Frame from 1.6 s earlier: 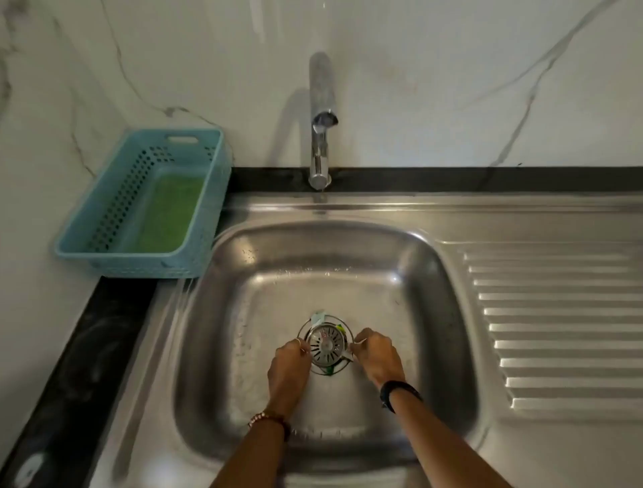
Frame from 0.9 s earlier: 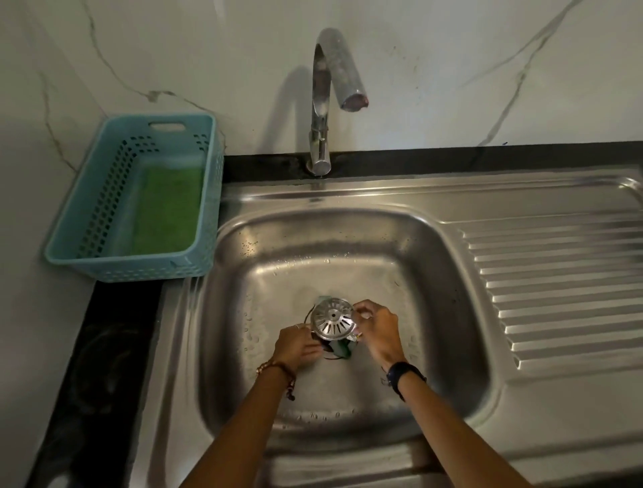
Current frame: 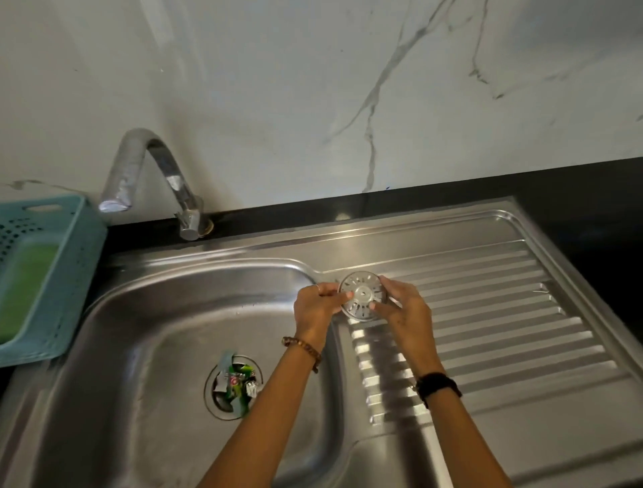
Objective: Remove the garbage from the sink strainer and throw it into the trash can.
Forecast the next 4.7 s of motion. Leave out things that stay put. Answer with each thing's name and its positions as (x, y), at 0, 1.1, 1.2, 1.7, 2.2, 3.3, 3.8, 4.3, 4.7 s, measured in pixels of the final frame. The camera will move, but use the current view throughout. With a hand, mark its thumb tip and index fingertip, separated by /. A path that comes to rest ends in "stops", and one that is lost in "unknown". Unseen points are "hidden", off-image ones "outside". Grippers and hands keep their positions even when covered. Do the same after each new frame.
round steel sink strainer: (362, 296) (354, 283) stops
silvery white wrapper scrap: hidden hidden hidden (221, 374) (169, 398) outside hidden hidden hidden
small orange wrapper scrap: hidden hidden hidden hidden (206, 403) outside hidden hidden hidden
left hand: (352, 296)/(344, 291) (307, 304)/(303, 299) (265, 328)/(262, 324) (223, 379)/(219, 381) (167, 398)/(167, 395) outside outside outside outside
right hand: (373, 302)/(379, 275) (329, 294)/(336, 276) (283, 326)/(285, 310) (244, 388)/(258, 382) (203, 396)/(208, 392) outside outside outside outside

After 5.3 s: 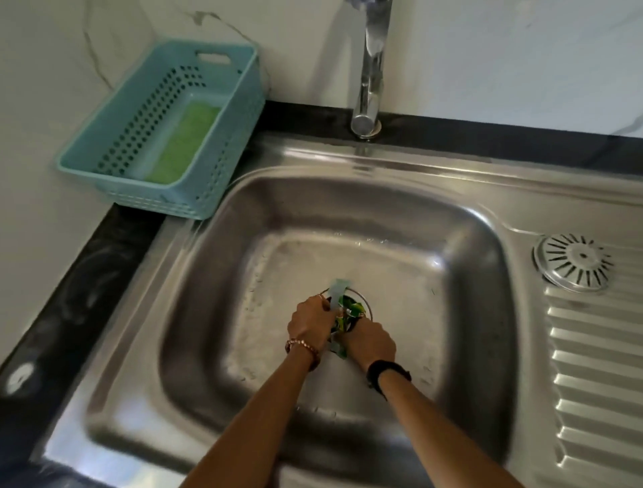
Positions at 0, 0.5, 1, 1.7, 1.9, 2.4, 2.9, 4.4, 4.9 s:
long green and yellow wrapper: (337, 316) (316, 297) (62, 455) outside outside hidden hidden hidden hidden
grey-green wrapper piece: (339, 344) (343, 322) (108, 486) outside outside hidden hidden hidden hidden
small red wrapper scrap: hidden hidden (219, 444) hidden hidden hidden hidden (298, 335) outside
small bright green wrapper: hidden hidden (335, 338) (335, 338) (335, 338) (335, 338) (335, 338) (295, 317) outside
left hand: (337, 304)/(332, 309) (321, 312)/(320, 318) (98, 481)/(96, 487) outside outside outside outside (291, 327)/(288, 332) outside
right hand: (340, 327)/(348, 334) (349, 313)/(346, 315) (111, 472)/(113, 475) outside outside outside outside (293, 318)/(298, 322) outside

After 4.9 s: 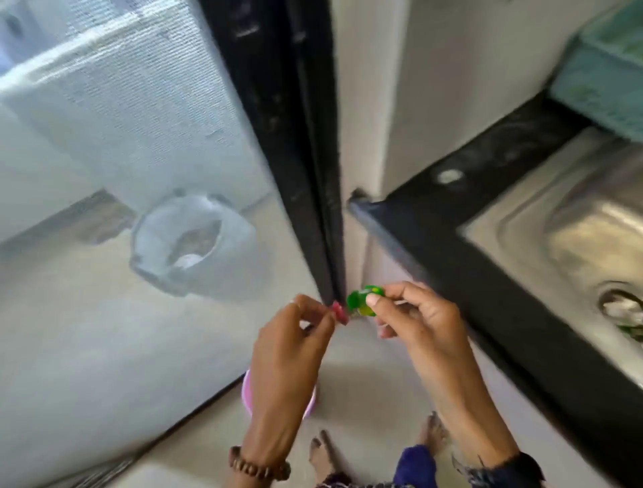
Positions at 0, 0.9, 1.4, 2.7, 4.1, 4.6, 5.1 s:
small red wrapper scrap: (340, 313) (292, 396) (292, 396) (292, 396) (292, 396) hidden hidden
grey foil scrap: hidden hidden hidden (627, 312) (276, 378) (275, 389) hidden
green and white wrapper scraps: hidden hidden hidden outside (298, 363) (284, 390) (277, 371)
left hand: (333, 312)/(333, 325) (260, 397)/(264, 394) (303, 314)/(298, 335) (632, 319)/(627, 305) (274, 385)/(276, 385) (274, 401)/(271, 397) (268, 358)/(278, 362)
right hand: (365, 298)/(362, 304) (285, 376)/(281, 376) (315, 316)/(309, 322) outside (299, 370)/(304, 373) (293, 386)/(291, 390) (285, 357)/(280, 363)

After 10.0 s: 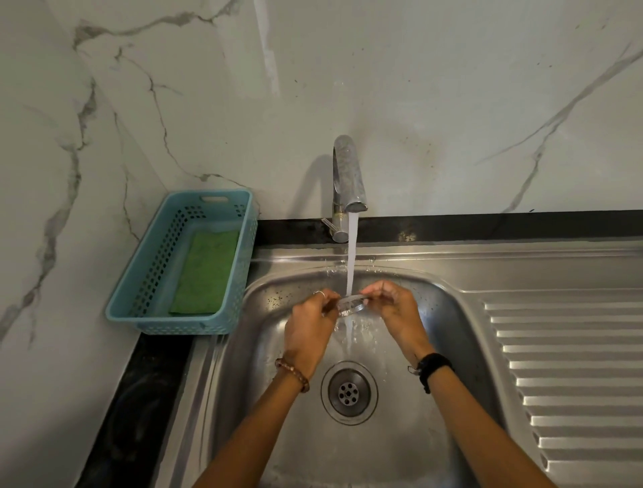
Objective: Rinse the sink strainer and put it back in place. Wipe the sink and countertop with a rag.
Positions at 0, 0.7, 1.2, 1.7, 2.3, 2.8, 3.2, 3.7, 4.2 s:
round steel sink strainer: (351, 305) (352, 305) (344, 343) (352, 384) (348, 391) stops
left hand: (337, 306)/(339, 299) (341, 298)/(339, 302) (335, 348)/(334, 327) (322, 427)/(322, 373) (322, 425)/(331, 391) (321, 421)/(329, 390) (340, 392)/(339, 387) (273, 350)/(279, 316) (168, 288)/(179, 282)
right hand: (368, 300)/(360, 293) (350, 215)/(331, 219) (360, 338)/(359, 332) (366, 371)/(369, 367) (369, 387)/(364, 387) (367, 391)/(365, 386) (356, 381)/(356, 383) (286, 340)/(283, 327) (196, 268)/(201, 268)

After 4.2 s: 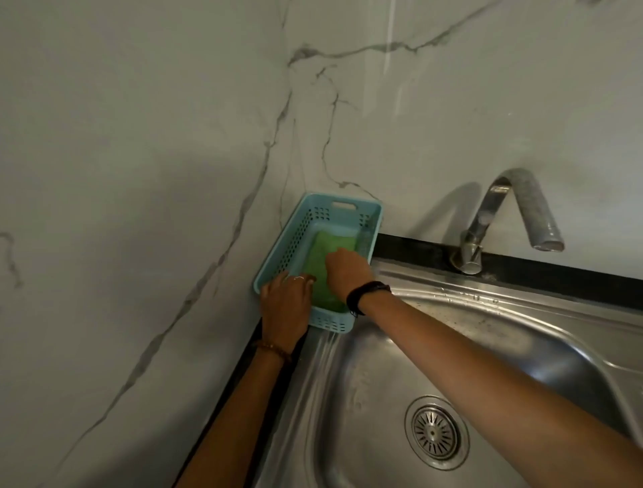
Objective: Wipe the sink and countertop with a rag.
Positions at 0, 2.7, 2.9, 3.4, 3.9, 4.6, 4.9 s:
green cleaning rag: (327, 267) hidden (396, 284) (378, 308) (375, 297) (439, 301) (407, 291)
left hand: (306, 277)/(311, 274) (359, 310)/(357, 288) (338, 305)/(350, 276) (351, 312)/(357, 298) (339, 313)/(352, 294) (353, 319)/(354, 296) (356, 320)/(357, 296)

